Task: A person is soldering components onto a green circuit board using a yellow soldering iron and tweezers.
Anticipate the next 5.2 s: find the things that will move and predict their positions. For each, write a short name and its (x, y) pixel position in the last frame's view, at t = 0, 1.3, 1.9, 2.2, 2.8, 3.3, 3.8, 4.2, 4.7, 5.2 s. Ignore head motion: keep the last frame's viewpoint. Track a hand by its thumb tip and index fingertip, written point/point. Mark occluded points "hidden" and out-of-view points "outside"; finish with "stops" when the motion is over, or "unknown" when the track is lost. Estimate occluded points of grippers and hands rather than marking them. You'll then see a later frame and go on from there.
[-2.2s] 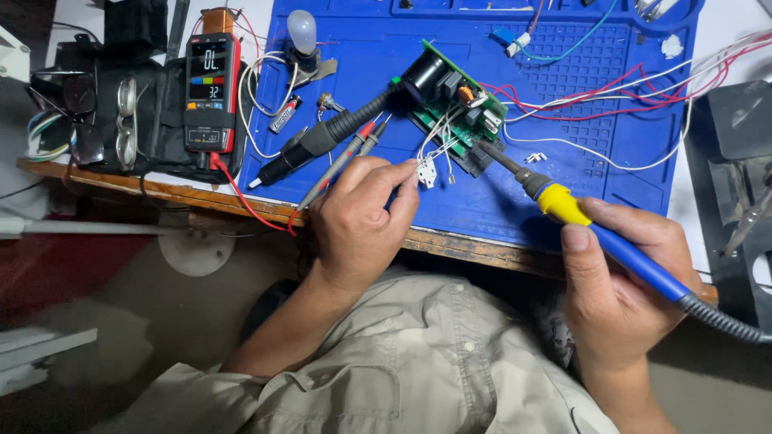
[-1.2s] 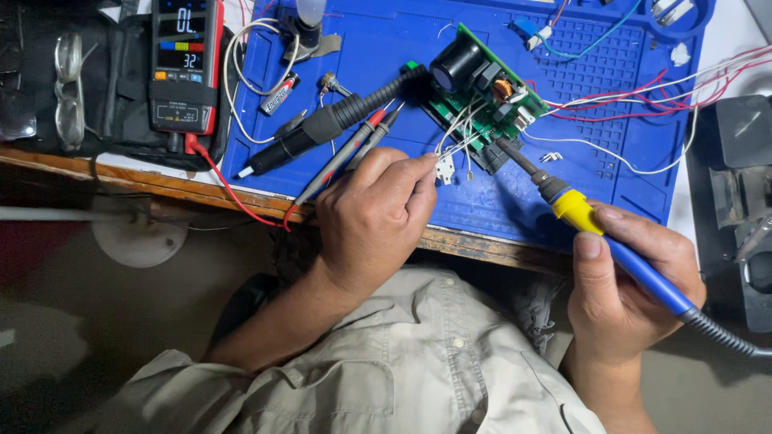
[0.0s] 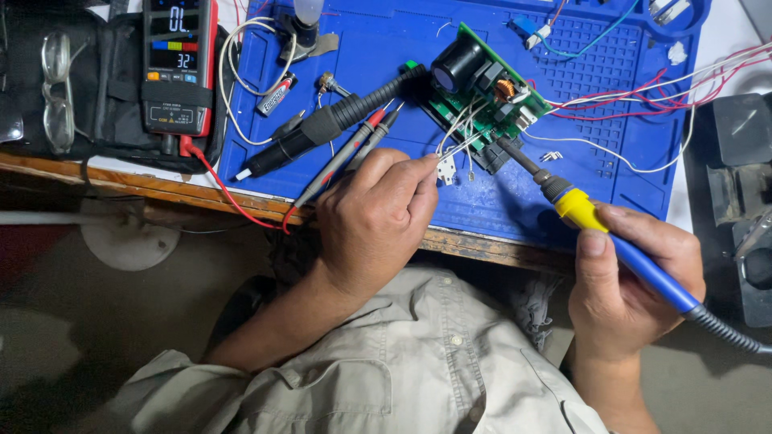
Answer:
yellow and blue soldering iron: (580, 211) (575, 216) (587, 219) (606, 214) (606, 195) (605, 190) (605, 190) (614, 193) (608, 193) (623, 206)
right hand: (596, 234)/(618, 219) (584, 243)/(613, 224) (600, 249)/(630, 228) (625, 242)/(644, 222) (633, 214)/(649, 198) (632, 210)/(647, 195) (634, 205)/(640, 194) (645, 211)/(652, 195) (639, 210)/(648, 198) (657, 225)/(661, 210)

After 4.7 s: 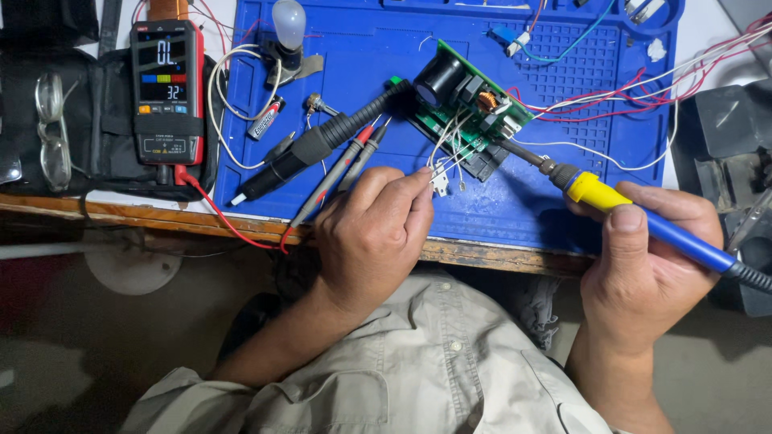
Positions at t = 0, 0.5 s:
yellow and blue soldering iron: (598, 194) (614, 206)
right hand: (629, 211)/(639, 197) (648, 225)/(652, 208)

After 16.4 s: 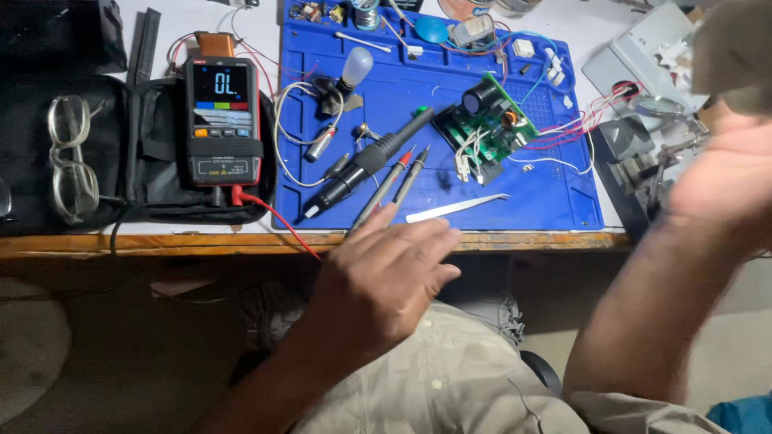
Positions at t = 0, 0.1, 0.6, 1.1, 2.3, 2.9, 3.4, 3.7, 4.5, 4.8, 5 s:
yellow and blue soldering iron: hidden hidden hidden hidden (591, 219) (581, 191) (575, 202) (572, 206) (552, 201) stops
metal tweezers: (456, 207) (456, 207) (456, 207) (456, 207) (456, 207) (488, 198) (462, 171) (452, 170) stops
left hand: (457, 267)/(459, 238) (470, 266)/(474, 243) (455, 248)/(454, 234) (452, 236)/(447, 218) (448, 212)/(451, 191) (463, 208)/(460, 205) (463, 191)/(464, 164) (455, 178)/(457, 163) (447, 175)/(451, 169) stops
right hand: outside (690, 46)/(665, 18) unknown

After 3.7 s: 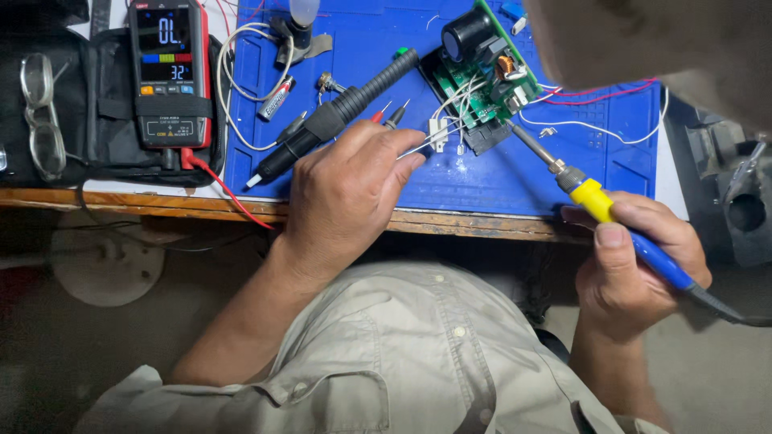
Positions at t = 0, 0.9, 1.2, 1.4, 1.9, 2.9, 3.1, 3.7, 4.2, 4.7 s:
yellow and blue soldering iron: (594, 200) (561, 192) (560, 193) (561, 192) (559, 191) (558, 191) (557, 191) (557, 191) (558, 192) (546, 201)
right hand: (608, 227)/(625, 208) (558, 218)/(574, 206) (557, 222)/(572, 209) (557, 220)/(572, 209) (555, 220)/(570, 206) (555, 220)/(570, 207) (554, 219)/(570, 206) (555, 220)/(571, 206) (557, 223)/(570, 211) (538, 227)/(547, 221)

